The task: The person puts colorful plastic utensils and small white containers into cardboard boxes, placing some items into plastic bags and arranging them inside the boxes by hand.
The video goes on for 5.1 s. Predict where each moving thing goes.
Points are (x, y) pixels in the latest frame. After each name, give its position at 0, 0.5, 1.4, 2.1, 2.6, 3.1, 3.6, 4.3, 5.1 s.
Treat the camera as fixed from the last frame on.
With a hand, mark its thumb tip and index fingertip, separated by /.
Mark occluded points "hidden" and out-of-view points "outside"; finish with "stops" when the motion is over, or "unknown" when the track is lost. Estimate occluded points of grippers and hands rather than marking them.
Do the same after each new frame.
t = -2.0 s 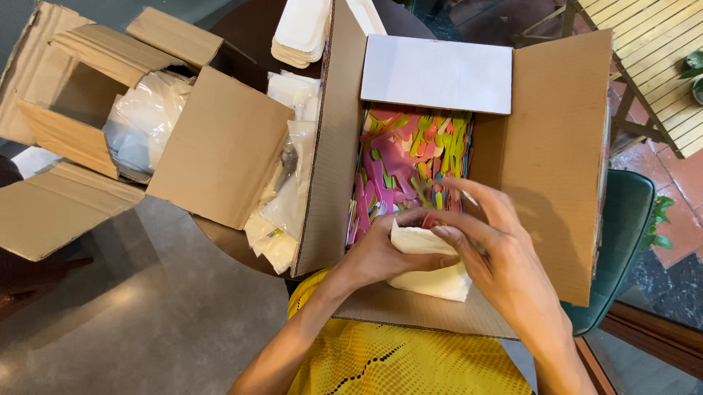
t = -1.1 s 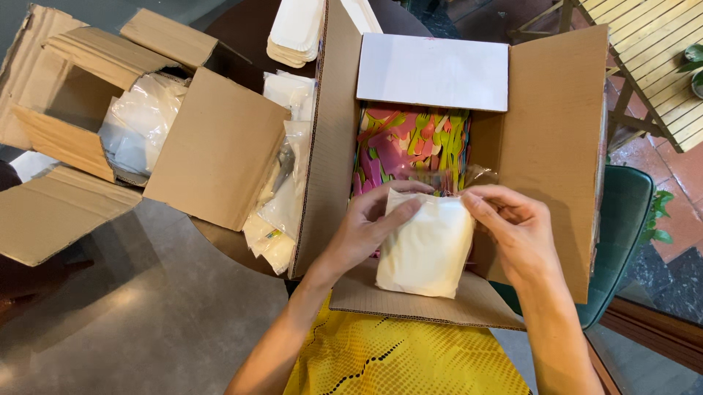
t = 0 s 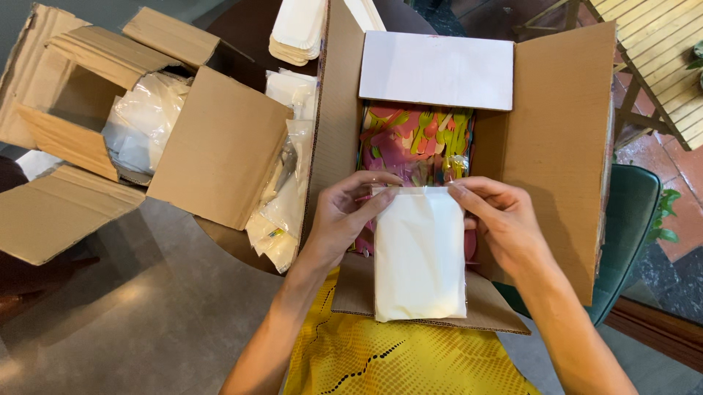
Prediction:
clear plastic bag of white paper trays: (420, 252) (417, 253) (416, 258) (412, 257) (414, 253) (417, 255) (414, 251) (420, 226) (418, 259)
left hand: (400, 193)/(399, 175) (386, 195)/(386, 180) (373, 209)/(381, 207) (365, 211)/(376, 210) (377, 190)/(370, 187) (414, 218)/(408, 188) (403, 200)/(403, 177) (395, 207)/(385, 169) (395, 206)/(391, 188)
right hand: (456, 192)/(450, 186) (465, 196)/(462, 191) (457, 201)/(460, 206) (470, 192)/(456, 201) (453, 199)/(456, 204) (447, 203)/(453, 181) (457, 193)/(446, 178) (466, 195)/(464, 185) (455, 200)/(452, 186)

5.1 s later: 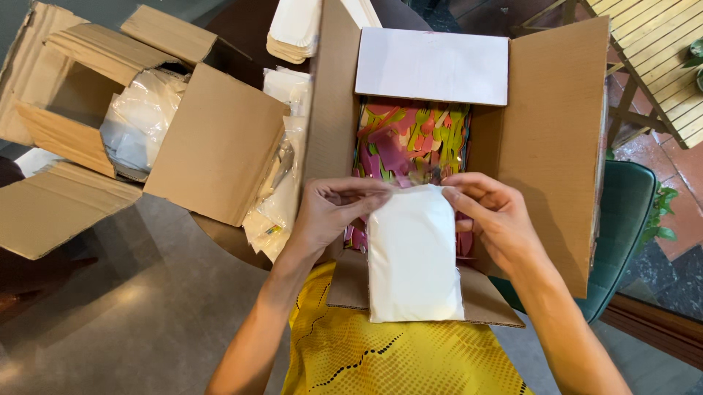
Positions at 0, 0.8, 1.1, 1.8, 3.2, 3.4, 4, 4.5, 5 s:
clear plastic bag of white paper trays: (414, 253) (412, 251) (410, 255) (410, 259) (415, 270) (414, 271) (408, 271) (391, 268) (227, 144)
left hand: (390, 200)/(387, 183) (383, 199)/(382, 185) (378, 197)/(376, 185) (371, 206)/(376, 196) (349, 185)/(358, 169) (402, 206)/(401, 208) (392, 223)/(378, 243) (355, 227)/(356, 249) (170, 115)/(190, 114)
right hand: (451, 195)/(448, 181) (444, 193)/(443, 183) (445, 188)/(445, 180) (450, 196)/(452, 199) (454, 215)/(455, 228) (454, 217)/(452, 229) (456, 218)/(437, 197) (442, 212)/(428, 223) (496, 191)/(474, 194)

